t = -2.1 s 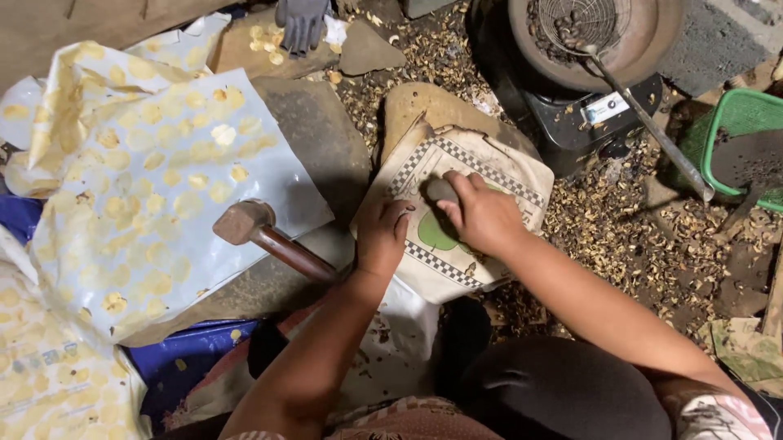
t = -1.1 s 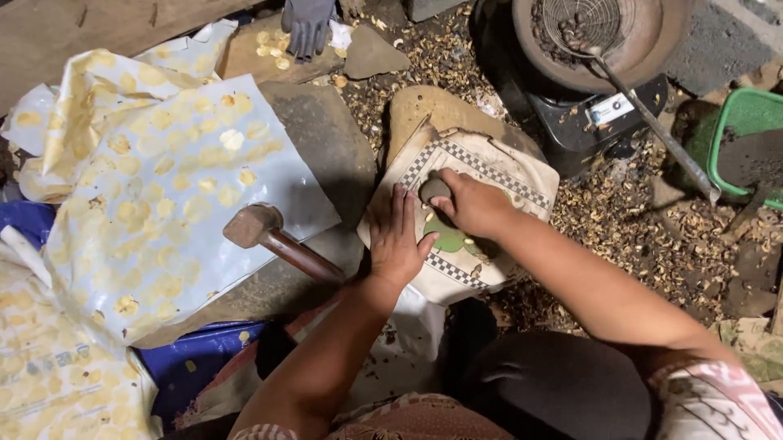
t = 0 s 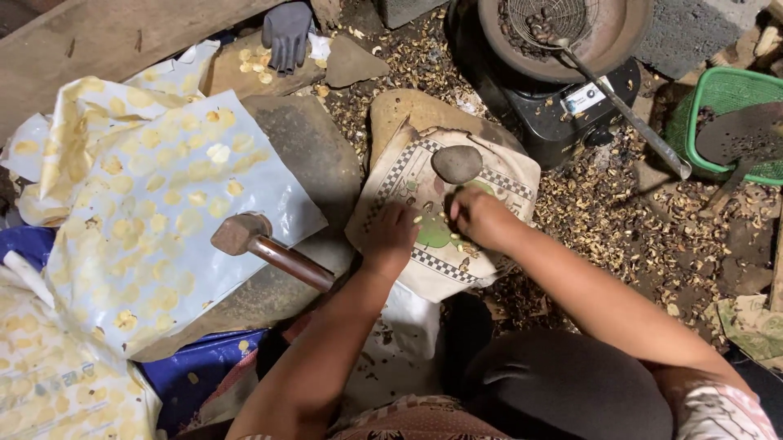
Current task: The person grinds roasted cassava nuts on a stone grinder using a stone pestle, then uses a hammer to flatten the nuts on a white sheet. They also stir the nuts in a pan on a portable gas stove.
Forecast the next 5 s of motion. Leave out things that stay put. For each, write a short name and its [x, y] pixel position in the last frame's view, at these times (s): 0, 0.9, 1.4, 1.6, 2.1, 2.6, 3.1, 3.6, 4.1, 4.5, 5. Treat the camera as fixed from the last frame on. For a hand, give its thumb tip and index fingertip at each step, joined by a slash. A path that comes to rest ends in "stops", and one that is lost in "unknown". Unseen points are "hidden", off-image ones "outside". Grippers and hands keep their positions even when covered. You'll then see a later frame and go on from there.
metal hammer with brown handle: [264, 248] [264, 248] [264, 248] [264, 248] [283, 221] [284, 156] [259, 155] [265, 156] [257, 148] [262, 197] [248, 195]
left hand: [422, 225]/[417, 210] [424, 233]/[437, 237] [134, 189]/[151, 166] [149, 223]/[150, 210] [172, 215]/[174, 209] [244, 180]/[234, 163] [184, 221]/[174, 209] [175, 217]/[166, 214] [243, 202]/[233, 196] [169, 224]/[152, 213] [171, 221]/[153, 214]
right hand: [457, 218]/[455, 213] [429, 258]/[427, 239] [345, 259]/[343, 242] [289, 264]/[300, 232] [273, 241]/[299, 237] [268, 180]/[278, 178] [248, 172]/[282, 166] [256, 175]/[289, 163] [243, 178]/[272, 191] [254, 222]/[287, 207] [240, 214]/[272, 202]

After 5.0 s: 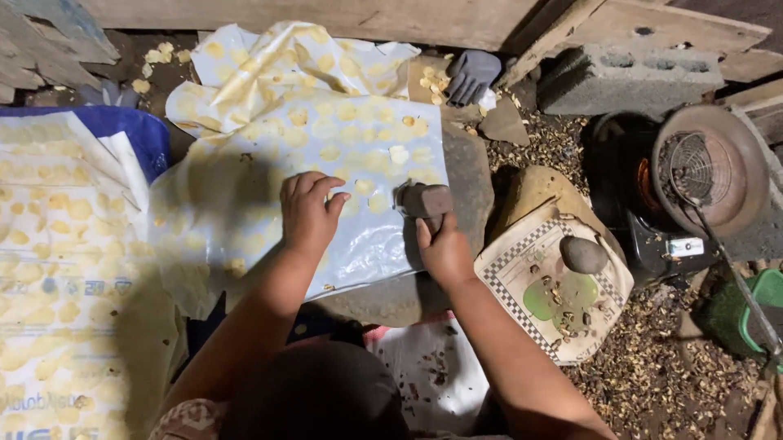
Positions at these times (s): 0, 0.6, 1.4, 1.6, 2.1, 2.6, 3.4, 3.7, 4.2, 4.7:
metal hammer with brown handle: [429, 211] [432, 198] [418, 222] [417, 224] [414, 223] [412, 221] [387, 221] [390, 223] [439, 176] [444, 208]
left hand: [349, 201]/[343, 188] [333, 200]/[329, 182] [373, 225]/[374, 210] [365, 240]/[362, 227] [355, 238]/[355, 229] [363, 233]/[361, 228] [339, 224]/[318, 191] [339, 224]/[317, 190] [339, 197]/[316, 166] [374, 324]/[374, 314]
right hand: [420, 226]/[443, 226] [424, 214]/[443, 217] [418, 238]/[433, 238] [407, 245]/[431, 243] [402, 238]/[427, 239] [403, 241]/[425, 236] [385, 246]/[407, 233] [380, 241]/[406, 239] [428, 191]/[451, 194] [528, 258]/[539, 247]

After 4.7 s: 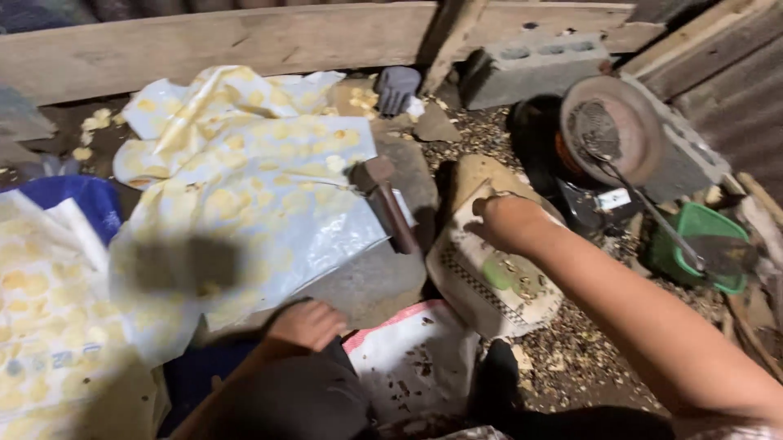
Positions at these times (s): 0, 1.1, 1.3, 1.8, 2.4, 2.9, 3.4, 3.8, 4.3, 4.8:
metal hammer with brown handle: [384, 199] [402, 246] [403, 245] [404, 194] [392, 214] stops
wire skimmer with long metal handle: [611, 169] [611, 169] [611, 169] [611, 169] [611, 169] [611, 169] [617, 165] [630, 172] [624, 219] [648, 248]
bluish-white plastic sheet with flattened chips: [245, 226] [263, 217] [260, 218] [257, 221] [257, 201] stops
left hand: [343, 320]/[342, 311] [340, 182]/[334, 151] [332, 165]/[323, 141] [317, 211]/[298, 170] [231, 363]/[268, 360] [400, 403]/[415, 336] [414, 372]/[416, 333] [486, 306]/[492, 288] [522, 273]/[501, 229] [533, 270]/[521, 231]
right hand: [465, 227]/[474, 216] [404, 269]/[422, 257] [407, 268]/[421, 253] [405, 224]/[421, 205] [499, 243]/[509, 239] [517, 284]/[502, 259] [652, 227]/[640, 224] [655, 239]/[651, 225] [695, 309]/[678, 280] [693, 325]/[683, 289]

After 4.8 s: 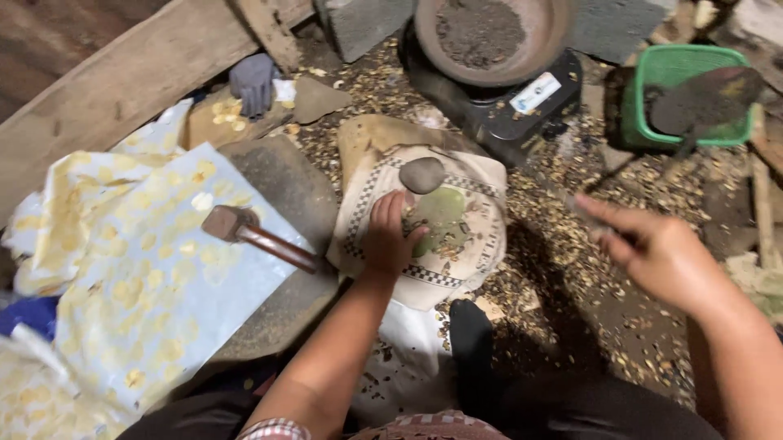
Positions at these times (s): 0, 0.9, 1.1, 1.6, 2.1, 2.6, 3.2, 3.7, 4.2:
wire skimmer with long metal handle: [520, 165] [709, 70] [707, 74] [720, 193] stops
perforated spatula with wooden handle: [703, 104] [703, 104] [703, 104] [703, 104] [700, 98] outside [486, 13] [506, 15] [502, 17]
left hand: [431, 229]/[402, 191] [417, 226]/[419, 206] [415, 225]/[420, 206] [408, 223]/[418, 197] [414, 225]/[415, 205] [419, 222]/[420, 201] [420, 222]/[421, 209] [411, 220]/[414, 206] [415, 222]/[409, 211]
right hand: [607, 238]/[585, 196] [663, 139]/[654, 149] [654, 145]/[644, 149] [662, 224]/[663, 225] [622, 137]/[614, 141] [592, 90]/[602, 54] [537, 102]/[536, 90] [552, 114]/[550, 92] [429, 186]/[419, 158]

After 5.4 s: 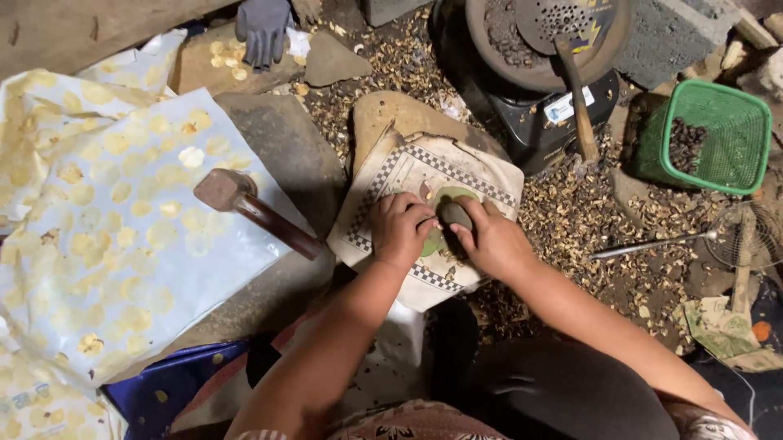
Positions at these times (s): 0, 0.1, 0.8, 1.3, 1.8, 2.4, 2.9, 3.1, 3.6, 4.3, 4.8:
round grey stone pestle: [454, 214] [451, 216] [451, 223] [445, 209] [444, 204] [432, 214] [449, 213] [442, 219] [480, 214] [466, 207] [475, 194]
left hand: [433, 227]/[431, 217] [429, 225]/[429, 213] [428, 226]/[426, 215] [411, 220]/[412, 209] [417, 219]/[410, 212] [419, 226]/[412, 211] [408, 223]/[408, 210] [414, 220]/[411, 205] [441, 213]/[437, 207] [440, 254]/[421, 208] [441, 255]/[423, 211]
right hand: [455, 233]/[458, 201] [449, 231]/[452, 200] [451, 239]/[451, 208] [442, 221]/[448, 196] [443, 219]/[449, 196] [441, 233]/[443, 200] [448, 220]/[458, 200] [444, 226]/[454, 205] [480, 229]/[490, 201] [467, 224]/[474, 199] [471, 220]/[471, 193]

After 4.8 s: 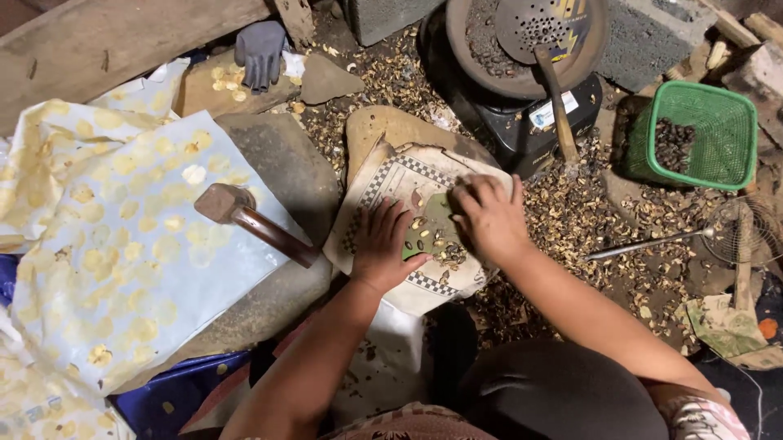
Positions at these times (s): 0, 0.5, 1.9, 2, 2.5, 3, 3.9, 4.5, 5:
round grey stone pestle: [462, 197] [457, 204] [474, 207] stops
metal hammer with brown handle: [250, 220] [250, 220] [250, 220] [250, 220] [250, 220] [247, 215] [183, 251] [187, 255] [126, 269]
left hand: [431, 256]/[411, 213] [418, 229]/[420, 216] [418, 202]/[423, 196] [412, 205]/[421, 196] [301, 217]/[316, 208] [143, 255]/[144, 246] [181, 261]/[159, 244] [107, 289]/[97, 281] [165, 276]/[154, 276]
right hand: [459, 221]/[457, 195] [456, 228]/[455, 221] [435, 243]/[436, 236] [434, 238]/[436, 231] [420, 205]/[420, 199] [253, 238]/[272, 208] [168, 278]/[183, 290] [175, 276]/[208, 262] [111, 301]/[124, 290]

